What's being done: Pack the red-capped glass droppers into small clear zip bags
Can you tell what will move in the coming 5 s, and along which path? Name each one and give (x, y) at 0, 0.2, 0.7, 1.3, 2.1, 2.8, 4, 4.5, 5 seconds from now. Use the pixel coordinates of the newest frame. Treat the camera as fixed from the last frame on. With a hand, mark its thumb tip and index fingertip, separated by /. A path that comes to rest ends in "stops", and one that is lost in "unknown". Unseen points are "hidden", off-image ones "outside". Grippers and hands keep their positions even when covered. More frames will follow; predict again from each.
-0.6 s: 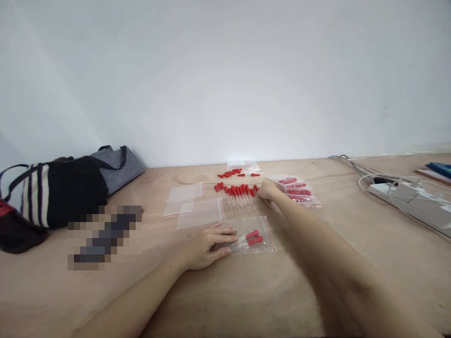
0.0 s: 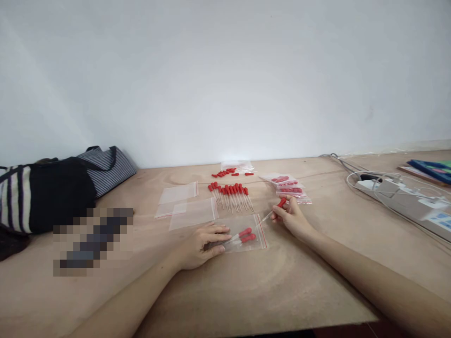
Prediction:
red-capped glass dropper: (274, 210) (269, 211) (244, 229) (240, 232) (239, 231) (239, 231) hidden hidden hidden
red-capped glass dropper: hidden hidden hidden hidden hidden (270, 209) (237, 228) stops
red-capped glass dropper: hidden hidden hidden hidden hidden hidden hidden (244, 194) (257, 201)
left hand: (223, 248)/(233, 239) (224, 249)/(234, 239) (224, 250)/(232, 231) (223, 249)/(233, 233) (223, 250)/(233, 234) (223, 248)/(231, 229) (223, 248)/(230, 227) (222, 249)/(232, 233) (222, 250)/(233, 233)
right hand: (273, 206)/(279, 197) (270, 206)/(271, 204) (252, 225)/(252, 223) (250, 227)/(247, 231) unknown

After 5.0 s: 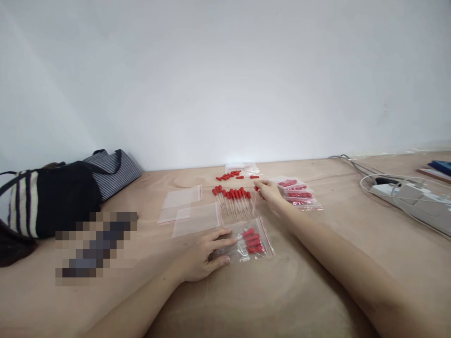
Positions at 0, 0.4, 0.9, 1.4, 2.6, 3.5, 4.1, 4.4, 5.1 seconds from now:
clear zip bag: (246, 239) (246, 240) (246, 240) (246, 239) (269, 239) (268, 214) (274, 209) (271, 208) (270, 204)
red-capped glass dropper: (264, 206) (278, 214) (256, 226) (245, 230) hidden hidden hidden hidden hidden

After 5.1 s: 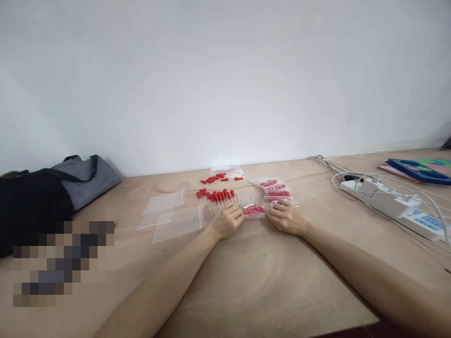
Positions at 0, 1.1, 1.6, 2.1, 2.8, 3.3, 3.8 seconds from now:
clear zip bag: (252, 206) (251, 205) (250, 202) (251, 202) (251, 213) (194, 203) (169, 210)
left hand: (244, 215)/(241, 221) (251, 216)/(247, 219) (247, 214)/(248, 216) (248, 215)/(249, 218) (248, 214)/(255, 212) (192, 214)/(198, 201) (168, 214)/(175, 211)
right hand: (268, 217)/(268, 219) (256, 216)/(259, 218) (256, 214)/(258, 218) (254, 215)/(257, 218) (266, 225)/(260, 220) (266, 219)/(260, 214) (266, 218)/(261, 215)

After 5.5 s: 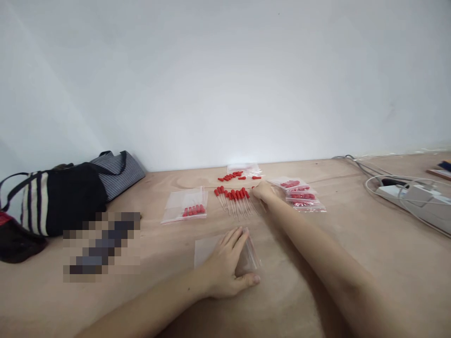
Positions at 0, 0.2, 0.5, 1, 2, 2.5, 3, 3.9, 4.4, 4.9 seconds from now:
clear zip bag: (227, 255) (228, 254) (228, 253) (229, 249) (237, 247) (244, 244) (242, 244) (242, 241) stops
red-capped glass dropper: (254, 199) (266, 195) (273, 216) (259, 226) (240, 248) (239, 244) stops
red-capped glass dropper: hidden hidden hidden hidden hidden hidden (259, 198) (268, 230) (246, 249) (241, 249)
left hand: (258, 280)/(248, 233) (259, 273)/(248, 231) (257, 272)/(248, 228) (255, 267)/(246, 226) (230, 269)/(236, 241) (238, 262)/(242, 237) (236, 262)/(240, 237) (237, 258)/(240, 235) (237, 257)/(240, 234) (231, 255)/(237, 235)
right hand: (251, 191)/(253, 191) (263, 184)/(265, 181) (280, 201)/(281, 200) (268, 218)/(269, 217) (253, 245)/(251, 228) (259, 204)/(260, 202) (259, 201)/(260, 197) (271, 225)/(272, 222) (256, 249)/(260, 236) unknown

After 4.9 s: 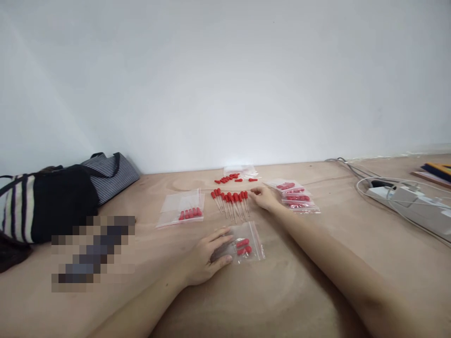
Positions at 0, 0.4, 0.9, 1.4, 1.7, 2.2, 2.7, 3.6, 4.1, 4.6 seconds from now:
red-capped glass dropper: (247, 202) (251, 203) (275, 220) (248, 233) (237, 241) (236, 240) (236, 240) hidden hidden hidden
red-capped glass dropper: hidden hidden hidden hidden hidden (244, 200) (271, 212) (239, 234) (236, 237) (237, 238)

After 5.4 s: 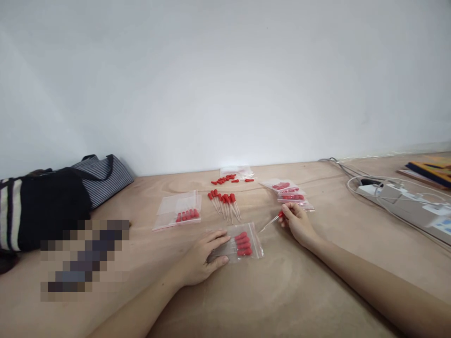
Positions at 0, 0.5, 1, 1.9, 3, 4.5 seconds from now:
clear zip bag: (237, 243) (236, 243) (235, 243) (235, 245) (280, 231) (260, 212)
red-capped glass dropper: (273, 221) (255, 226) (239, 231) (234, 232) hidden hidden
left hand: (226, 259)/(232, 240) (225, 259)/(229, 232) (225, 259)/(229, 231) (225, 262)/(235, 241) (287, 271)/(280, 243) (252, 228)/(252, 233)
right hand: (281, 205)/(283, 210) (263, 215)/(268, 216) (244, 230)/(245, 227) (247, 241)/(238, 228) (300, 241)/(300, 236) (281, 223)/(277, 223)

